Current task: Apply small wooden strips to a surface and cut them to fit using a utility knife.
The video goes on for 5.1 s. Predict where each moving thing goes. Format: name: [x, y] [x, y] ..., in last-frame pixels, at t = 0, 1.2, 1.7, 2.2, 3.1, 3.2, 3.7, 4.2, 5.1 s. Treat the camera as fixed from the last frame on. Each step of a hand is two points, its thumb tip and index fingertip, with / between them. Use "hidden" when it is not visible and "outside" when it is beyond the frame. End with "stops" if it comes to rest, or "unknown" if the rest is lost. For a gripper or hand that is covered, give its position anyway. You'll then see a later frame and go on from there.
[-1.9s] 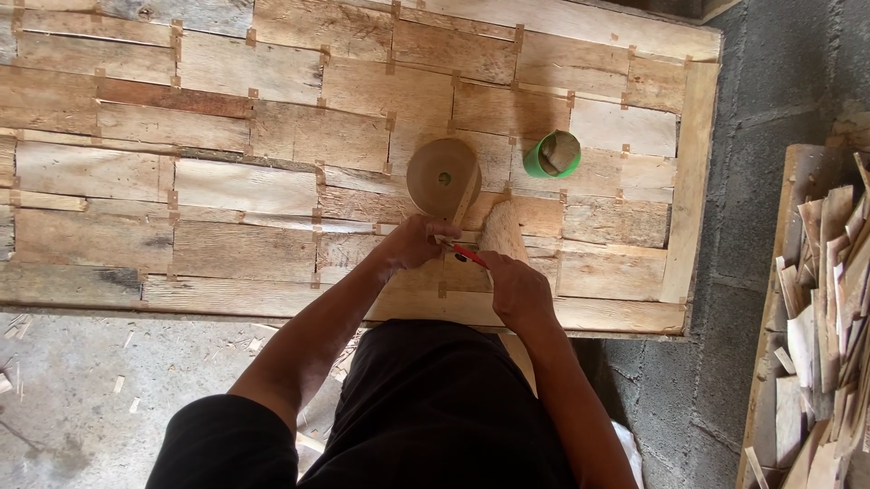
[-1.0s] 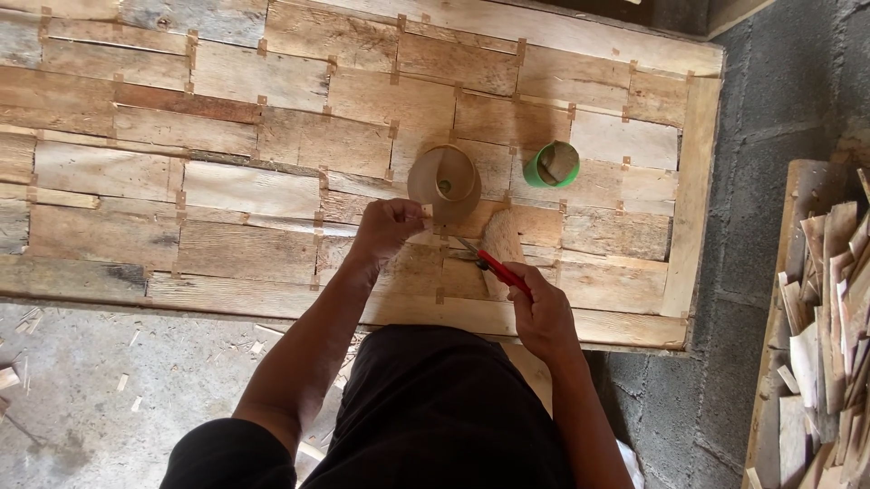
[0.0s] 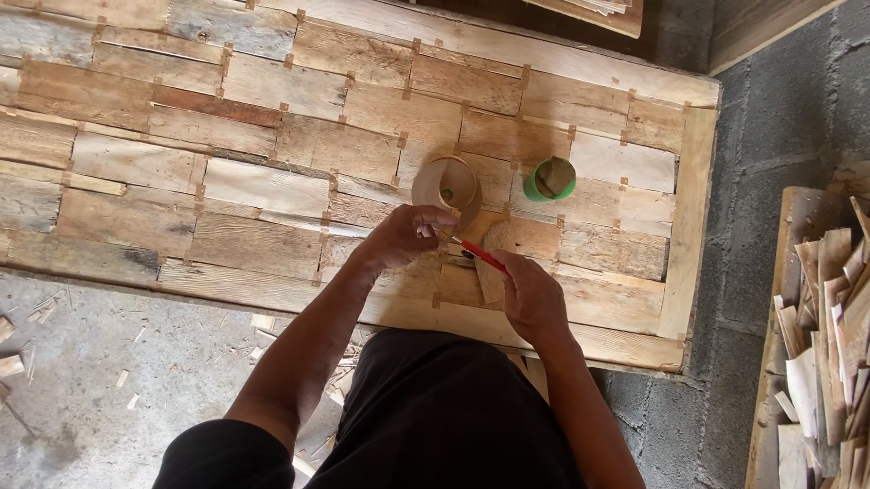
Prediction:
red utility knife: [483, 255] [493, 253] [531, 257] stops
short brown tape strip: [446, 234] hidden [515, 223] [546, 184] [568, 185] [574, 183] [567, 180] [556, 178] [577, 206]
left hand: [444, 244]/[456, 219] [458, 246]/[469, 194] [507, 233]/[509, 202] [538, 184]/[515, 191] [557, 174]/[524, 181] [550, 170]/[522, 182] [563, 177]/[553, 181] [553, 176]/[545, 183] [574, 209]/[565, 209]
right hand: [504, 271]/[495, 251] [503, 256]/[509, 247] [521, 229]/[520, 228] [561, 184]/[562, 184] [577, 187]/[594, 185] [581, 187]/[598, 184] [571, 181]/[587, 170] [558, 174]/[587, 172] [588, 206]/[591, 187]

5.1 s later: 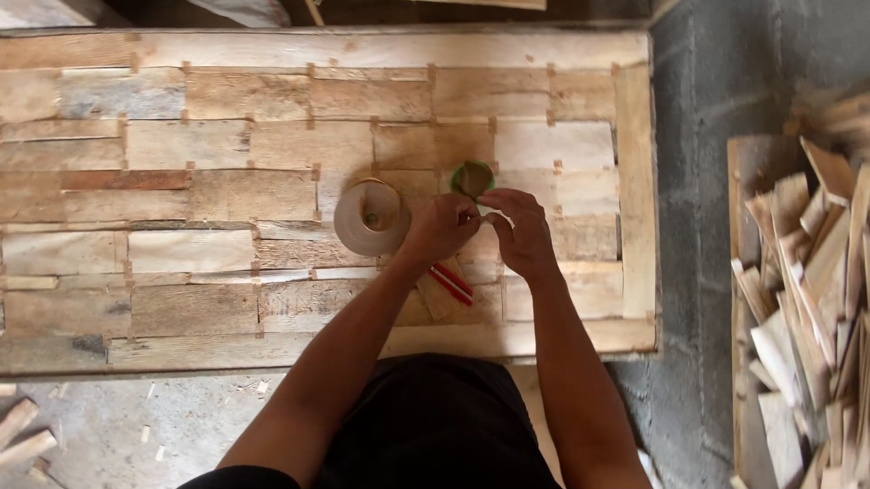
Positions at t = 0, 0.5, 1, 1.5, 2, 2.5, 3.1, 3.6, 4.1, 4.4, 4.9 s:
short brown tape strip: [481, 217] [540, 294] [625, 311] [617, 307] [618, 304] [620, 300] [619, 300] [618, 308] [618, 323] [618, 333] [618, 333]
short brown tape strip: hidden hidden hidden hidden hidden hidden hidden hidden hidden [488, 294] [463, 262]
left hand: [479, 220]/[473, 221] [527, 293]/[522, 290] [516, 307]/[505, 304] [500, 310]/[489, 304] [496, 309]/[486, 303] [492, 308]/[482, 301] [492, 307]/[482, 302] [489, 307]/[479, 302] [477, 293]/[486, 272] [489, 299]/[474, 238] [456, 257]/[455, 233]
right hand: [492, 215]/[488, 195] [540, 294]/[538, 291] [618, 307]/[621, 307] [611, 303]/[616, 304] [608, 302]/[617, 306] [609, 299]/[619, 304] [608, 294]/[618, 304] [607, 308]/[625, 322] [597, 300]/[601, 303] [506, 295]/[494, 289] [479, 271]/[478, 271]

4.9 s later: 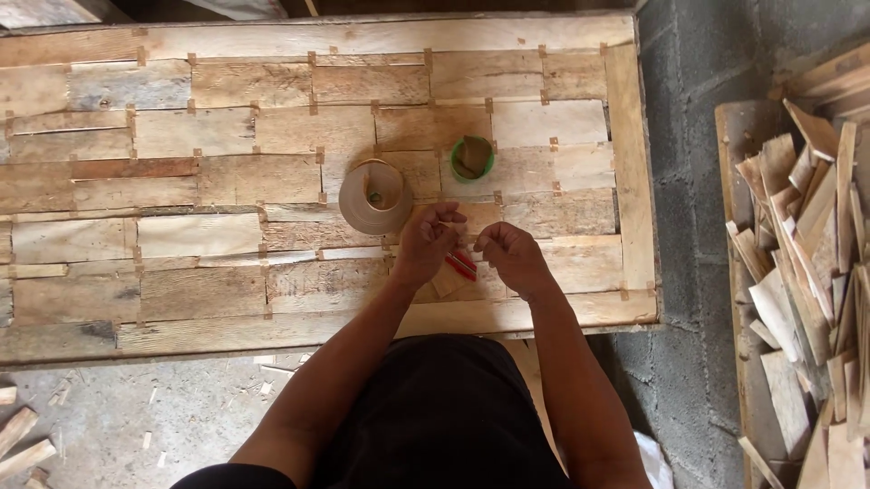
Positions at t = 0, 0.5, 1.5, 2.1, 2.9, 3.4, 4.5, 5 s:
short brown tape strip: [465, 234] [463, 186] [469, 174] [477, 176] [468, 178] [466, 176] [483, 194] [540, 240]
left hand: [459, 228]/[456, 206] [452, 186]/[452, 170] [467, 166]/[443, 162] [455, 162]/[429, 153] [457, 180]/[455, 178] [455, 179]/[453, 184] [473, 198]/[471, 193] [533, 239]/[530, 237]
right hand: [481, 241]/[480, 242] [470, 187]/[472, 191] [470, 173]/[475, 183] [486, 181]/[489, 187] [479, 176]/[486, 177] [467, 171]/[495, 155] [491, 200]/[485, 185] [544, 242]/[542, 239]

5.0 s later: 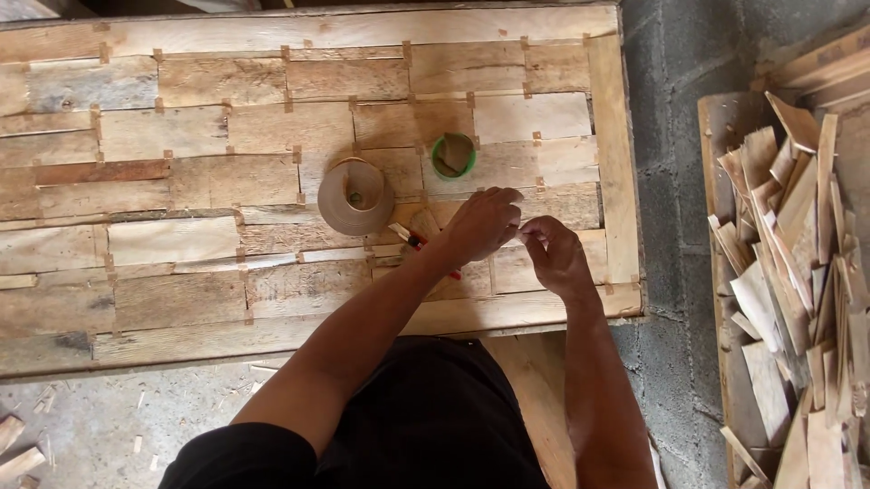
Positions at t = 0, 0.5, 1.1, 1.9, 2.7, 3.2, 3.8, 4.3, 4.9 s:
short brown tape strip: [521, 234] [563, 248] [534, 238] [529, 233] [530, 229] [529, 229] [533, 235] stops
left hand: [514, 232]/[511, 230] [509, 303]/[521, 265] [512, 303]/[519, 250] [512, 294]/[521, 245] [510, 295]/[520, 246] [511, 298]/[520, 247] [510, 297]/[519, 246] [511, 287]/[527, 245] [500, 280]/[520, 245]
right hand: [525, 235]/[523, 232] [561, 250]/[562, 248] [538, 237]/[543, 233] [533, 235]/[543, 236] [528, 227]/[546, 235] [526, 227]/[547, 238] [535, 235]/[549, 245] [529, 243]/[544, 250] [531, 234]/[544, 249]

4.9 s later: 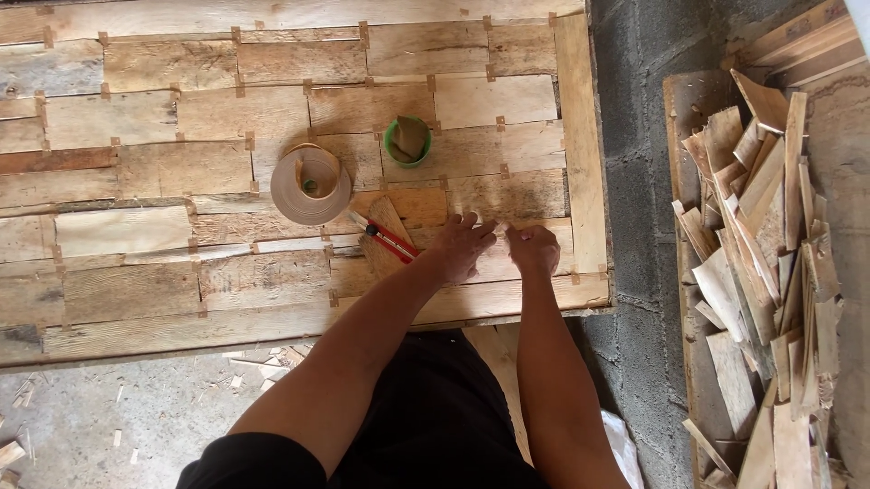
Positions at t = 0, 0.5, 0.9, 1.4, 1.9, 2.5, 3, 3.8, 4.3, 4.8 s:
left hand: [468, 273]/[489, 236] [466, 264]/[492, 232] [466, 266]/[489, 238] [468, 248]/[490, 232] [486, 259]/[502, 223] [481, 259]/[499, 211] [486, 257]/[498, 211] [486, 259]/[501, 220] [490, 259]/[503, 215] [492, 258]/[499, 208]
right hand: [501, 224]/[517, 240] [501, 229]/[517, 239] [508, 243]/[520, 236] [485, 264]/[503, 229] [485, 264]/[502, 231] [483, 256]/[500, 228] [488, 257]/[505, 229] [490, 260]/[503, 234] stops

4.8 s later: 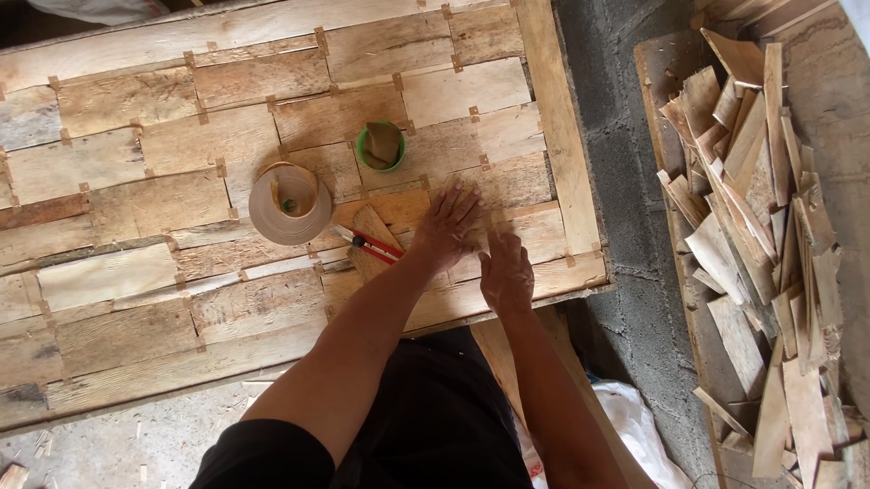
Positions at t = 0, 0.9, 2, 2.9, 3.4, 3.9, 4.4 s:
red utility knife: [372, 246] [372, 246] [371, 254] [459, 252] [459, 275] [518, 263] [552, 258]
loose wood veneer piece: [372, 240] [372, 240] [368, 273] [393, 257] [398, 295] [444, 280] [473, 276]
left hand: [483, 252]/[483, 201] [479, 279]/[467, 232] [374, 284]/[372, 278] [396, 284]/[390, 284] [375, 274]/[380, 269] [421, 273]/[414, 258] [436, 274]/[434, 257]
right hand: [481, 255]/[492, 231] [487, 172]/[498, 142] [396, 270]/[400, 247] [439, 270]/[437, 268] [446, 291]/[445, 280] [491, 280]/[491, 269] [515, 272]/[520, 269]

